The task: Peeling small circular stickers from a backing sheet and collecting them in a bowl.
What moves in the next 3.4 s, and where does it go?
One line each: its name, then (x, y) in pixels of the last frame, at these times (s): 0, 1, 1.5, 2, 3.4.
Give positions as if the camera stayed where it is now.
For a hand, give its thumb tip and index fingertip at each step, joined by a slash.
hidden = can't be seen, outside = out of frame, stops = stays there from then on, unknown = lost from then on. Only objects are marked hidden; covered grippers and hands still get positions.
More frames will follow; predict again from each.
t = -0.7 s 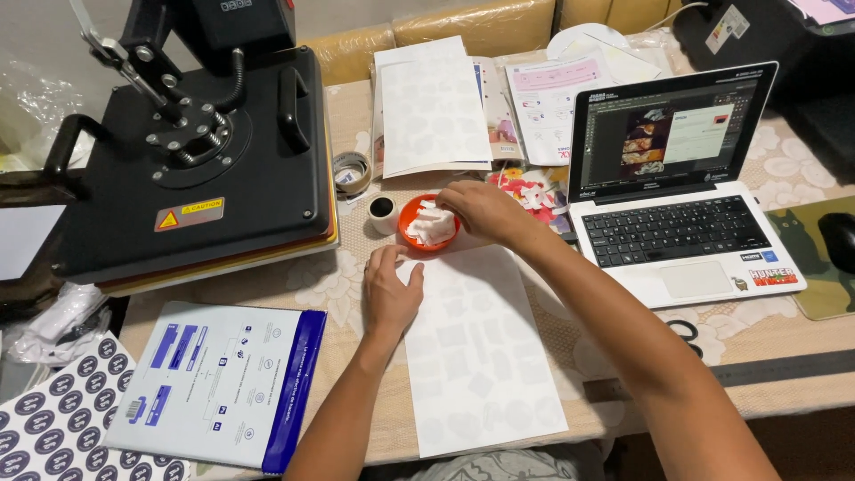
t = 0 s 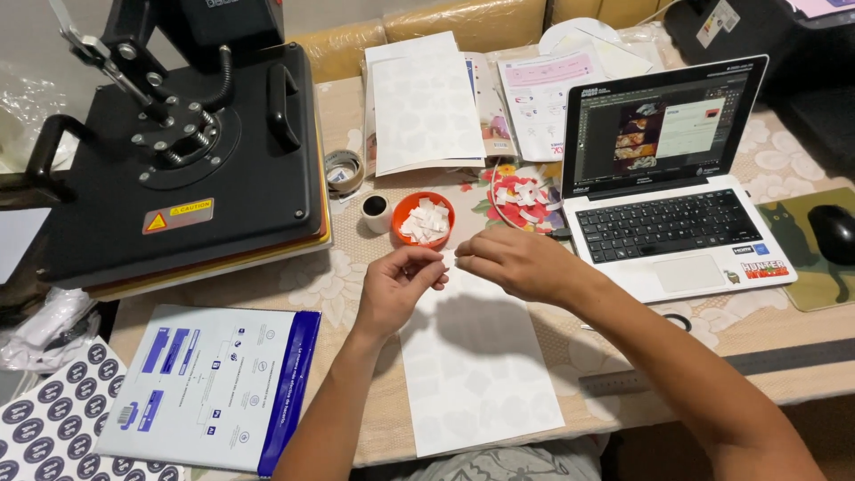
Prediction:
small white sticker: (449, 259) (470, 288) (553, 265) (515, 354) (517, 348)
small white backing paper scrap: hidden hidden (493, 244) (543, 187) hidden
left hand: (443, 268)/(442, 256) (469, 299)/(468, 305) (491, 246)/(493, 247) (522, 195)/(547, 180) (424, 282)/(401, 263)
right hand: (474, 260)/(465, 266) (476, 290)/(471, 289) (562, 269)/(556, 270) (523, 355)/(513, 355) (519, 363)/(517, 352)

